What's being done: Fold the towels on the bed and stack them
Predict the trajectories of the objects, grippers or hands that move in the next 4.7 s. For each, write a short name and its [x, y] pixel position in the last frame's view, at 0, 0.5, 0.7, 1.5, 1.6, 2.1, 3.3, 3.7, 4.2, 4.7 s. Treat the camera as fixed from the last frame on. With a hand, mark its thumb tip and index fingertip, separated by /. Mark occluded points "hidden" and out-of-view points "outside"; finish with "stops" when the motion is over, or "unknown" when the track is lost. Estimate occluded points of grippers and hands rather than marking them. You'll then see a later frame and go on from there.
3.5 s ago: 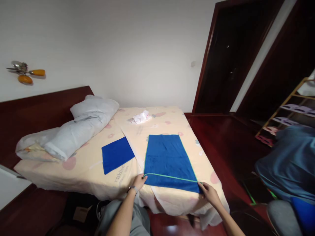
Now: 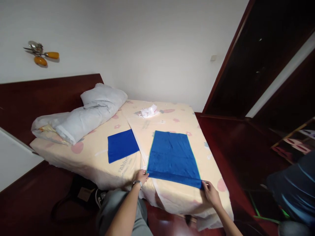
left hand: [148, 173]/[148, 173] [147, 173]/[148, 172] [147, 174]/[147, 173] [146, 171]/[146, 169] [147, 171]/[148, 170] [147, 173]/[149, 170] [149, 168]/[148, 171] [148, 168]/[147, 168] [146, 174]/[152, 169] [150, 166]/[150, 166]
right hand: [203, 181]/[202, 183] [204, 186]/[203, 186] [202, 187]/[203, 188] [203, 183]/[205, 183] [205, 185]/[206, 184] [202, 185]/[200, 183] [203, 181]/[202, 182] [203, 179]/[205, 181] [204, 191]/[202, 182] [204, 179]/[203, 180]

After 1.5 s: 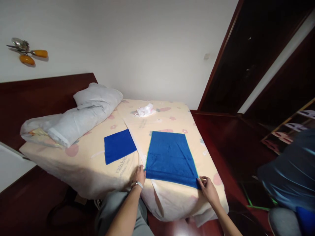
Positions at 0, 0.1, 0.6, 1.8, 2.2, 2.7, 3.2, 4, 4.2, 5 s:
left hand: [144, 171]/[144, 168] [146, 171]/[146, 169] [145, 172]/[147, 169] [147, 168]/[147, 170] [146, 168]/[145, 167] [145, 173]/[150, 169] [148, 165]/[148, 165] [148, 160]/[147, 161] [148, 161]/[146, 163] [148, 165]/[150, 164]
right hand: [200, 179]/[202, 179] [202, 181]/[203, 179] [199, 181]/[197, 179] [199, 177]/[199, 178] [199, 175]/[202, 177] [201, 187]/[199, 178] [201, 175]/[200, 176] [199, 169]/[199, 171] [197, 171]/[198, 173] [201, 170]/[202, 171]

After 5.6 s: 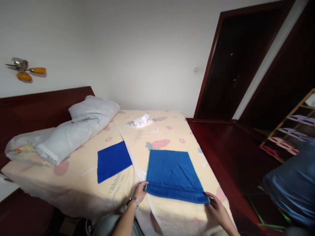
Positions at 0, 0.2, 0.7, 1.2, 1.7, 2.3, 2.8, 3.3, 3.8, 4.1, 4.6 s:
blue towel with green trim: [173, 176] [172, 175] [172, 170] [172, 170] [172, 170] [172, 170] [170, 169] [171, 168] [172, 168] [172, 166] [173, 173]
left hand: [145, 193]/[149, 184] [147, 187]/[149, 182] [147, 176]/[147, 179] [147, 177]/[146, 174] [146, 178]/[146, 176] [147, 179]/[146, 184] [145, 183]/[147, 176] [147, 177]/[148, 173] [147, 180]/[152, 174] [148, 172]/[148, 176] [149, 175]/[148, 180]
right hand: [208, 203]/[205, 194] [205, 194]/[204, 192] [204, 183]/[204, 184] [203, 186]/[203, 184] [204, 184]/[203, 184] [201, 187]/[201, 191] [203, 193]/[198, 183] [201, 182]/[200, 179] [200, 182]/[199, 181] [201, 177]/[200, 177] [203, 180]/[204, 187]

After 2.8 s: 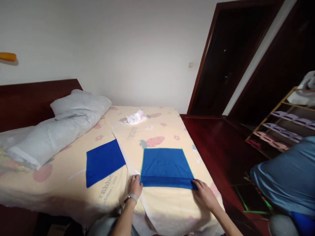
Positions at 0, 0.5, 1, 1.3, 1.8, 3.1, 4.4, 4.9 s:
blue towel with green trim: [165, 168] [166, 166] [167, 167] [167, 165] [168, 172] [170, 178] [170, 173] [169, 172]
left hand: [139, 184]/[141, 177] [141, 177]/[143, 174] [141, 181]/[146, 175] [142, 172]/[143, 176] [144, 176]/[142, 181] [139, 193]/[146, 186] [144, 176]/[143, 181] [146, 172]/[145, 177]
right hand: [198, 191]/[193, 181] [196, 179]/[195, 176] [195, 180]/[194, 179] [197, 175]/[195, 175] [197, 178]/[199, 184] [201, 196]/[198, 188] [199, 180]/[198, 180] [195, 174]/[197, 181]

